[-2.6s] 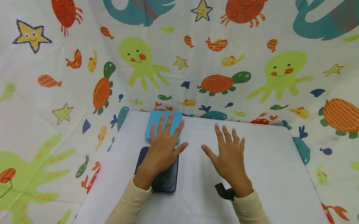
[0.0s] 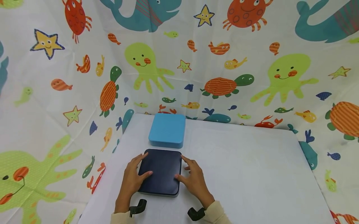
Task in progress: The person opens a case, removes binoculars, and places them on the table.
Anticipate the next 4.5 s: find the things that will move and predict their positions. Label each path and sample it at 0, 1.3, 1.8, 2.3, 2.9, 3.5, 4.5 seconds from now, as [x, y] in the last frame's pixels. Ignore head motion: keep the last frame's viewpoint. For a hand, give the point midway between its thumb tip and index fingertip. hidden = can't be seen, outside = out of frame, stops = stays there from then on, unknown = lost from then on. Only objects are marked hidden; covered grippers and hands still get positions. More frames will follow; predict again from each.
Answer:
dark navy square tin lid: [160, 172] [160, 170] [167, 168] [179, 169] [194, 171] [206, 176] [213, 181]
left hand: [146, 164] [142, 166] [149, 164] [162, 164] [176, 166] [188, 170] [196, 175]
right hand: [175, 166] [173, 170] [182, 168] [195, 170] [209, 172] [222, 177] [228, 183]

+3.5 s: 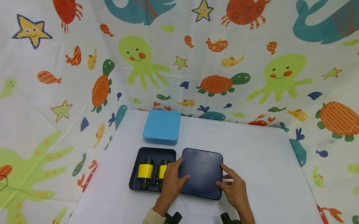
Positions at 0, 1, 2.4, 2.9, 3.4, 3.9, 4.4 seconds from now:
dark navy square tin lid: [201, 174] [207, 179] stops
left hand: [183, 168] [191, 173] [195, 170] [187, 167] [165, 168] [146, 166] [141, 169]
right hand: [217, 174] [222, 180] [219, 174] [206, 165] [189, 166] [174, 168] [163, 171]

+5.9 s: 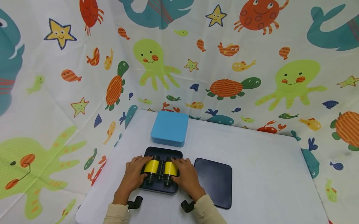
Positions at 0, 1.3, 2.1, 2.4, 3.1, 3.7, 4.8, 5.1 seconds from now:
yellow and black binoculars: [161, 170] [175, 167] [197, 172] [205, 174] [219, 178] [229, 181] [251, 188] [254, 189]
left hand: [146, 167] [160, 164] [183, 168] [190, 170] [205, 173] [216, 175] [238, 181] [241, 182]
right hand: [168, 169] [184, 168] [208, 173] [216, 176] [231, 180] [241, 185] [264, 194] [267, 195]

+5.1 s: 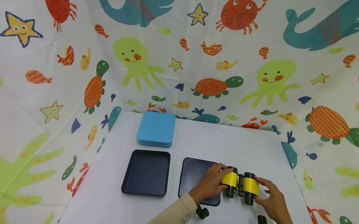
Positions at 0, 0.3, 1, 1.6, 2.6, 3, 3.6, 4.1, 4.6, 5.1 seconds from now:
yellow and black binoculars: [241, 185] [244, 185] [249, 186] stops
left hand: [228, 179] [232, 179] [237, 181] [238, 181] [226, 168] [215, 163] [194, 156] [182, 150] [172, 145] [162, 137]
right hand: [253, 188] [255, 189] [261, 190] [263, 190] [244, 169] [230, 159] [213, 151] [202, 145] [190, 140] [181, 132]

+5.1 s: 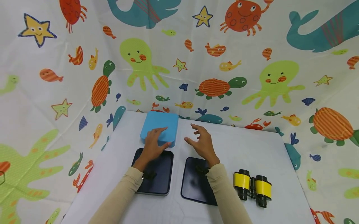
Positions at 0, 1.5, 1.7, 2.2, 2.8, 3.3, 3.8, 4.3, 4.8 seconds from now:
light blue square tin lid: [160, 127] [161, 126] [161, 126] [161, 126] [161, 125] [160, 125] [164, 125] [173, 126] [183, 128]
left hand: [165, 136] [151, 123] [147, 122] [145, 124] [145, 125] [144, 125] [149, 125] [158, 126] [168, 128]
right hand: [184, 132] [170, 124] [169, 125] [170, 127] [170, 128] [169, 127] [175, 128] [184, 130] [194, 133]

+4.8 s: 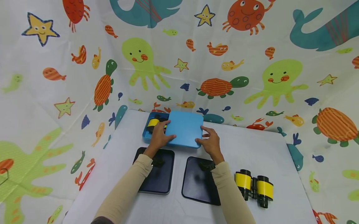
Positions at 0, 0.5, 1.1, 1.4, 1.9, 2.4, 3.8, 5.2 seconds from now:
light blue square tin lid: [185, 129] [193, 132] [200, 133] [202, 134] [204, 136] [204, 137] stops
left hand: [169, 128] [178, 131] [185, 132] [188, 133] [191, 135] [191, 137] [191, 139] [164, 124]
right hand: [195, 133] [204, 136] [211, 137] [213, 139] [215, 140] [215, 141] [214, 144] [181, 127]

